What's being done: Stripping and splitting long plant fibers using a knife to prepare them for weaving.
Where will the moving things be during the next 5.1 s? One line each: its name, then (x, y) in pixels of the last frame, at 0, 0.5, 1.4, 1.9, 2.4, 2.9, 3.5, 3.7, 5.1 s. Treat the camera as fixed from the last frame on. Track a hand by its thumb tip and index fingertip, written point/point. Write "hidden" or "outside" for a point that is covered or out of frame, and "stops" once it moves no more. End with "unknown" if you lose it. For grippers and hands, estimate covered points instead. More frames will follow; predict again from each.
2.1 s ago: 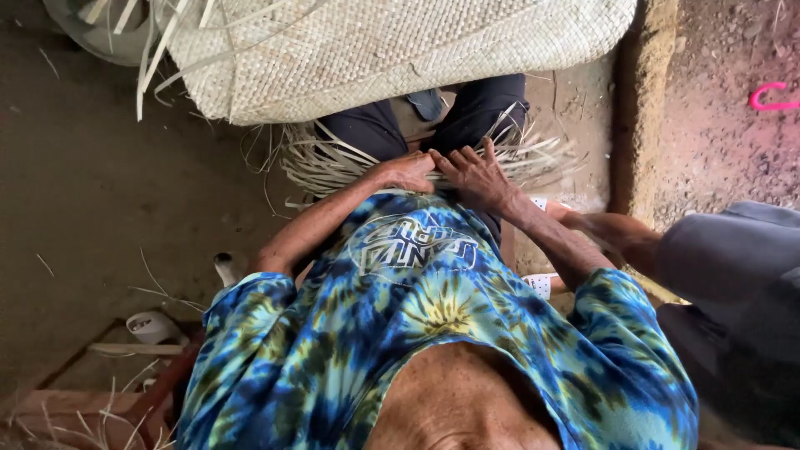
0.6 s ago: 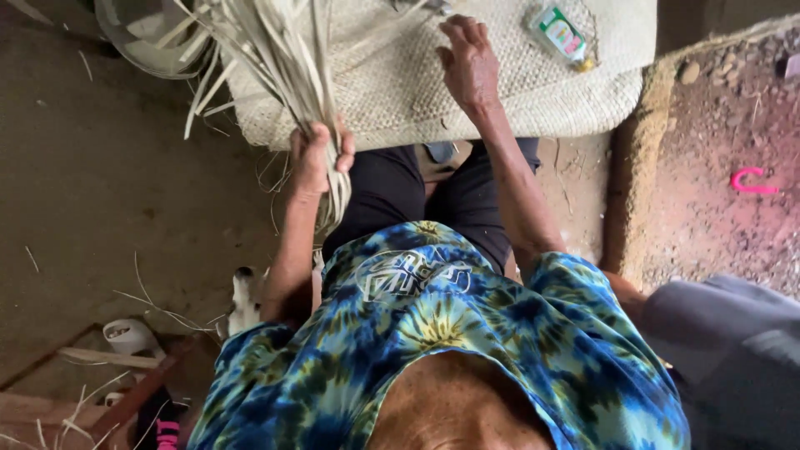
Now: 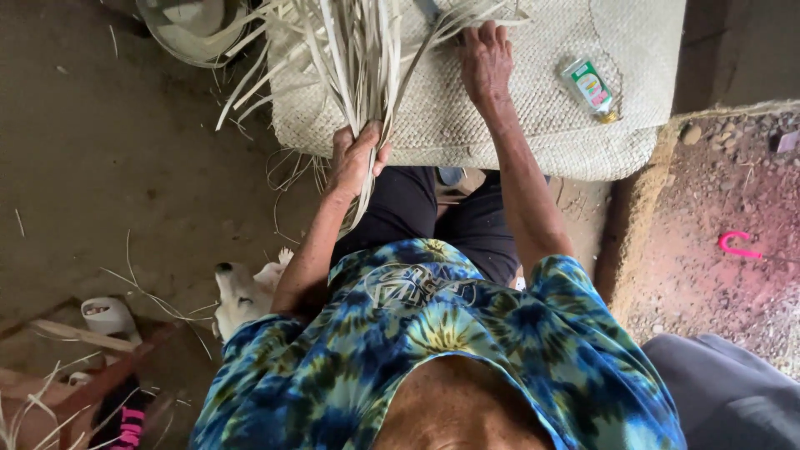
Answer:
bundle of pale plant fiber strips: (362, 81) (348, 94) (357, 106) (357, 109) (359, 116) (377, 122) (350, 106) (293, 86) (402, 137)
knife with dark handle: (438, 18) (518, 156) (575, 133) (510, 143) (533, 105) (536, 112) (564, 148) (677, 136) (521, 78)
left hand: (378, 127)/(384, 135) (377, 148)/(375, 140) (378, 157)/(384, 156) (370, 169)/(375, 173) (368, 179)/(365, 193) (374, 190)/(375, 197) (345, 161)/(345, 171) (297, 134)/(301, 149) (368, 203)/(374, 202)
right hand: (464, 47)/(467, 33) (513, 169)/(518, 164) (571, 161)/(564, 140) (509, 170)/(500, 150) (528, 124)/(519, 114) (532, 118)/(516, 112) (563, 152)/(552, 157) (662, 146)/(650, 157) (513, 86)/(491, 107)

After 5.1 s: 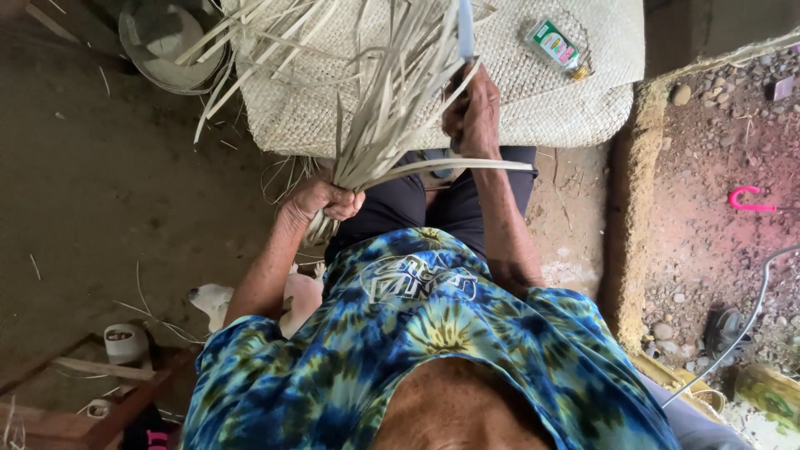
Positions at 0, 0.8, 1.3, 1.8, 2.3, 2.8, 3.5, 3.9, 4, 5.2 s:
bundle of pale plant fiber strips: (375, 131) (284, 108) (306, 105) (306, 111) (329, 122) (282, 115) (309, 123) (310, 124) (310, 124) (323, 130)
knife with dark handle: (466, 53) (560, 88) (412, 117) (394, 111) (451, 101) (552, 95) (405, 140) (409, 134) (408, 135) (421, 114)
left hand: (348, 201)/(355, 200) (281, 175)/(291, 187) (300, 177)/(309, 188) (296, 187)/(305, 199) (300, 187)/(311, 199) (269, 185)/(278, 197) (297, 192)/(303, 205) (300, 192)/(305, 206) (301, 192)/(305, 205) (308, 199)/(309, 211)
right hand: (476, 66)/(458, 91) (566, 94)/(545, 110) (422, 122)/(415, 136) (401, 100)/(392, 116) (456, 101)/(453, 114) (553, 102)/(546, 123) (412, 147)/(406, 159) (417, 140)/(407, 151) (416, 140)/(406, 151) (428, 120)/(416, 128)

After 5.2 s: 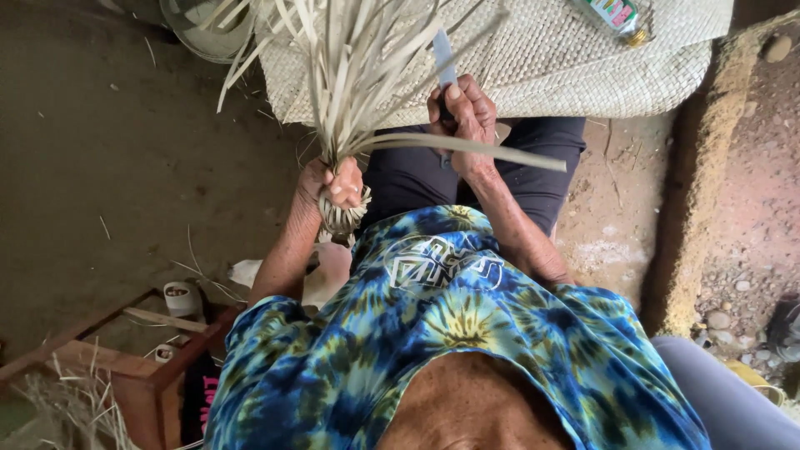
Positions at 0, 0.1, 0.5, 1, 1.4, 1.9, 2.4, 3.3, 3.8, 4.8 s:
bundle of pale plant fiber strips: (342, 103) (337, 100) (334, 99) (336, 115) (347, 123) (374, 123) (322, 109) (365, 129) (348, 121) (367, 126)
knife with dark handle: (448, 82) (446, 84) (447, 95) (467, 58) (464, 63) (498, 23) (741, 5) (486, 103) (563, 61) (488, 97)
left hand: (327, 177)/(329, 189) (325, 180)/(328, 191) (320, 187)/(324, 197) (299, 238)/(305, 246) (315, 226)/(322, 235) (333, 207)/(342, 217) (301, 204)/(307, 221) (332, 200)/(334, 220) (323, 189)/(315, 213) (337, 199)/(341, 211)
right hand: (455, 90)/(441, 99) (452, 88)/(442, 100) (452, 103)/(445, 115) (475, 63)/(466, 87) (473, 67)/(460, 87) (507, 24)/(492, 43) (741, 9)/(716, 29) (498, 105)/(497, 131) (574, 84)/(553, 90) (498, 94)/(502, 121)

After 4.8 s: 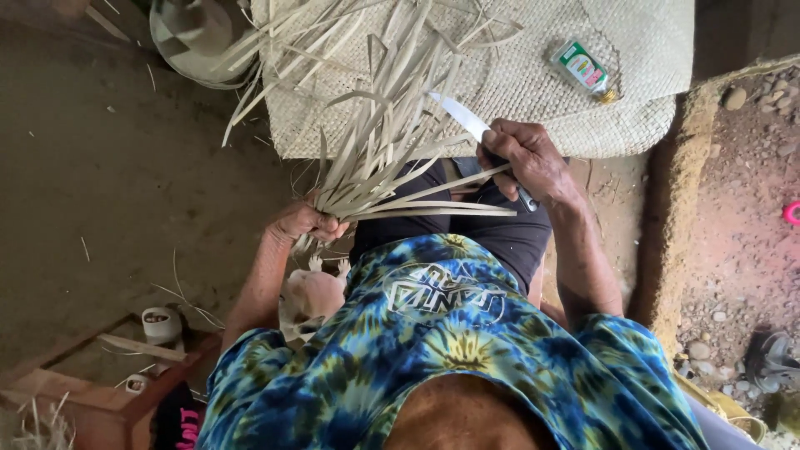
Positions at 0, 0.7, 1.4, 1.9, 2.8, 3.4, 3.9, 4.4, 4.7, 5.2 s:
bundle of pale plant fiber strips: (369, 156) (369, 153) (358, 147) (339, 148) (381, 157) (378, 164) (393, 170) (359, 167) (371, 166) (389, 170)
knife with dark handle: (482, 135) (475, 130) (499, 83) (657, 75) (551, 101) (509, 89) (505, 74) (762, 57) (542, 98) (506, 92)
left hand: (338, 224)/(341, 235) (345, 213)/(342, 225) (330, 216)/(347, 203) (319, 203)/(311, 216) (357, 209)/(350, 220) (345, 218)/(335, 227) (354, 225)/(345, 227) (336, 225)/(327, 234) (346, 222)/(336, 233) (359, 227)/(348, 237)
right hand: (491, 133)/(495, 156) (482, 129)/(490, 151) (504, 81)/(502, 101) (660, 83)/(656, 102) (566, 101)/(563, 120) (514, 87)/(509, 112) (513, 74)/(504, 97) (760, 62)/(736, 76) (549, 100)/(544, 123) (514, 89)/(506, 109)

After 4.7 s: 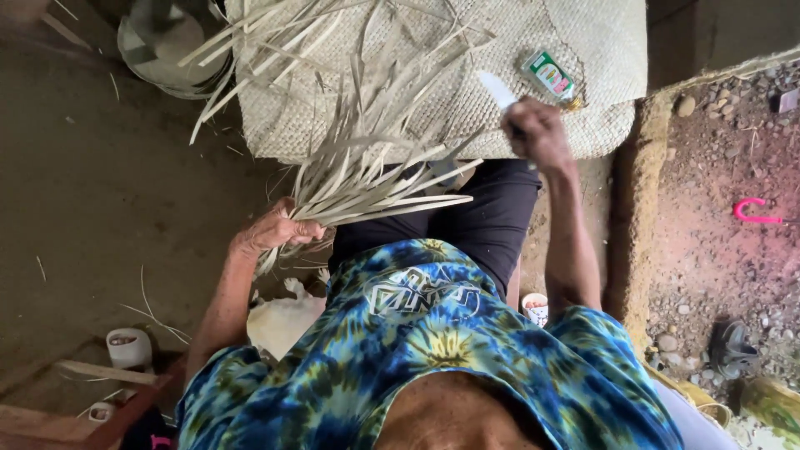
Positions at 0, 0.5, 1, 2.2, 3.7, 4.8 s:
bundle of pale plant fiber strips: (348, 172) (366, 176) (361, 178) (327, 165) (354, 129) (343, 120)
knife with dark handle: (509, 106) (475, 100) (489, 121) (692, 104) (449, 100) (514, 125)
left hand: (323, 228)/(313, 240) (337, 233)/(326, 244) (332, 230)/(321, 243) (301, 217)/(284, 227) (336, 178)/(332, 170) (325, 162)/(321, 158)
right hand: (516, 108)/(512, 130) (483, 98)/(476, 117) (495, 120)/(494, 139) (695, 103)/(669, 115) (458, 101)/(444, 120) (518, 132)/(504, 157)

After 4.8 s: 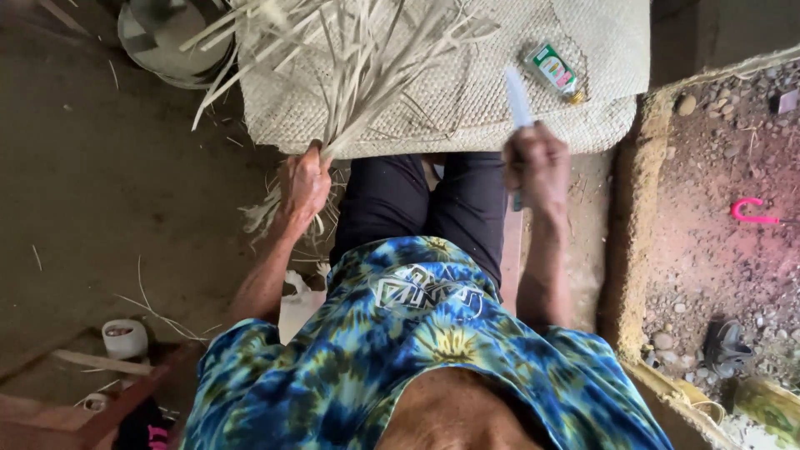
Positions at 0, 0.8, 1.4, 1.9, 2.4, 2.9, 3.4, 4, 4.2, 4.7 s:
bundle of pale plant fiber strips: (348, 115) (356, 120) (382, 124) (317, 114) (357, 113) (362, 114) (374, 125) (332, 120) (345, 122) (370, 127)
knife with dark handle: (521, 122) (497, 80) (473, 84) (679, 122) (417, 126) (426, 126) (431, 115) (619, 131) (526, 136) (406, 135)
left hand: (328, 157)/(324, 153) (332, 171)/(329, 166) (343, 179)/(340, 173) (310, 163)/(301, 175) (349, 154)/(341, 145) (350, 154)/(344, 141) (359, 166)/(355, 157) (326, 157)/(324, 158) (341, 161)/(336, 163) (363, 166)/(354, 164)
right hand: (525, 130)/(510, 154) (502, 80)/(485, 102) (477, 90)/(464, 106) (665, 121)/(648, 140) (426, 132)/(417, 152) (432, 127)/(423, 146) (438, 112)/(429, 132) (621, 132)/(598, 150) (530, 141)/(515, 165) (414, 139)/(407, 158)

